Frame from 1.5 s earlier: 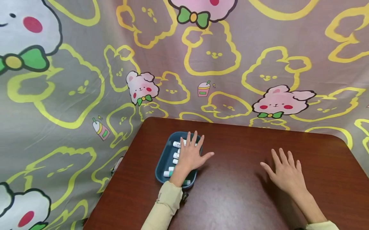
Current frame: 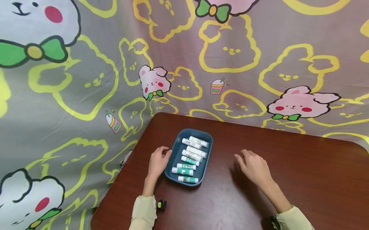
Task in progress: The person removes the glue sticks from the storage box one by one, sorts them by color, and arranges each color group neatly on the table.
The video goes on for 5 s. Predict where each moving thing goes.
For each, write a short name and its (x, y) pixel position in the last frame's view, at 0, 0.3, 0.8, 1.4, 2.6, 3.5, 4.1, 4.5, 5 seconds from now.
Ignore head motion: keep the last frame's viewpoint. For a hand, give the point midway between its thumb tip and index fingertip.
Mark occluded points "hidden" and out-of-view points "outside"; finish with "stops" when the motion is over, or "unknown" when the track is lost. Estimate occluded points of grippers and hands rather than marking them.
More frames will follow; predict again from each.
green and white glue stick: (190, 160) (190, 160) (190, 160) (190, 160) (190, 160) (190, 160) (186, 160) (189, 153) (204, 151)
right hand: (238, 155) (226, 154) (211, 151) (199, 153) (186, 158) (186, 162) (186, 164) (187, 155) (199, 148)

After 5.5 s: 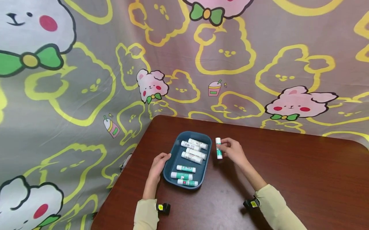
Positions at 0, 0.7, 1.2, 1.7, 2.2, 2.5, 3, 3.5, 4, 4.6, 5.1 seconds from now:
green and white glue stick: (219, 148) (237, 150) (245, 152) stops
right hand: (218, 144) (237, 146) (245, 148) (249, 150) (248, 149) (249, 149) (248, 150) (251, 145) (243, 140) (225, 140) (209, 144)

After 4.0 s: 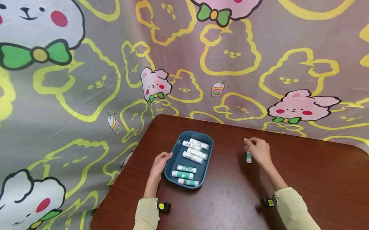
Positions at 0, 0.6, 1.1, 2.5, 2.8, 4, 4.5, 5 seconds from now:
right hand: (245, 141) (227, 141) (211, 145) (190, 156) (186, 157) (183, 169) (182, 174) (183, 175)

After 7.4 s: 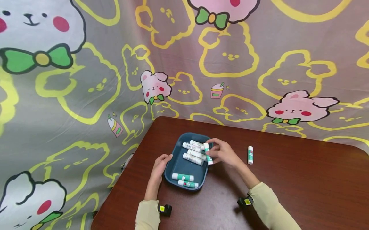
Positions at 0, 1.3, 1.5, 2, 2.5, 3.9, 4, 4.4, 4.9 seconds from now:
green and white glue stick: (208, 153) (241, 150) (246, 149) (256, 151) (263, 153) (263, 158) (263, 158) (259, 157) (259, 157)
right hand: (206, 148) (241, 144) (246, 144) (258, 146) (265, 150) (265, 157) (265, 157) (267, 154) (261, 145)

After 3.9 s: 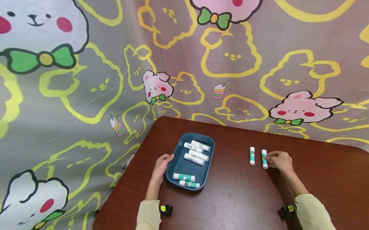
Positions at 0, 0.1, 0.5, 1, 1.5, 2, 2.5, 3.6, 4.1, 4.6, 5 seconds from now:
right hand: (267, 158) (267, 158) (269, 154) (263, 145) (242, 146) (222, 149) (206, 154) (189, 166) (185, 169) (183, 172) (183, 176)

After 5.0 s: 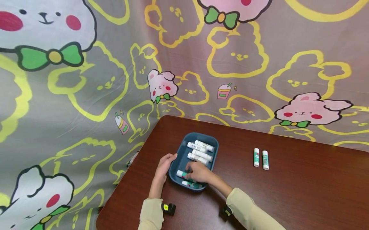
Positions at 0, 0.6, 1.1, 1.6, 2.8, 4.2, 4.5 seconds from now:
thick green and white glue stick: (186, 176) (186, 178) (187, 178) (187, 173) (210, 153) (245, 146) (252, 145)
right hand: (186, 175) (186, 181) (187, 182) (188, 177) (208, 147) (246, 140) (254, 140)

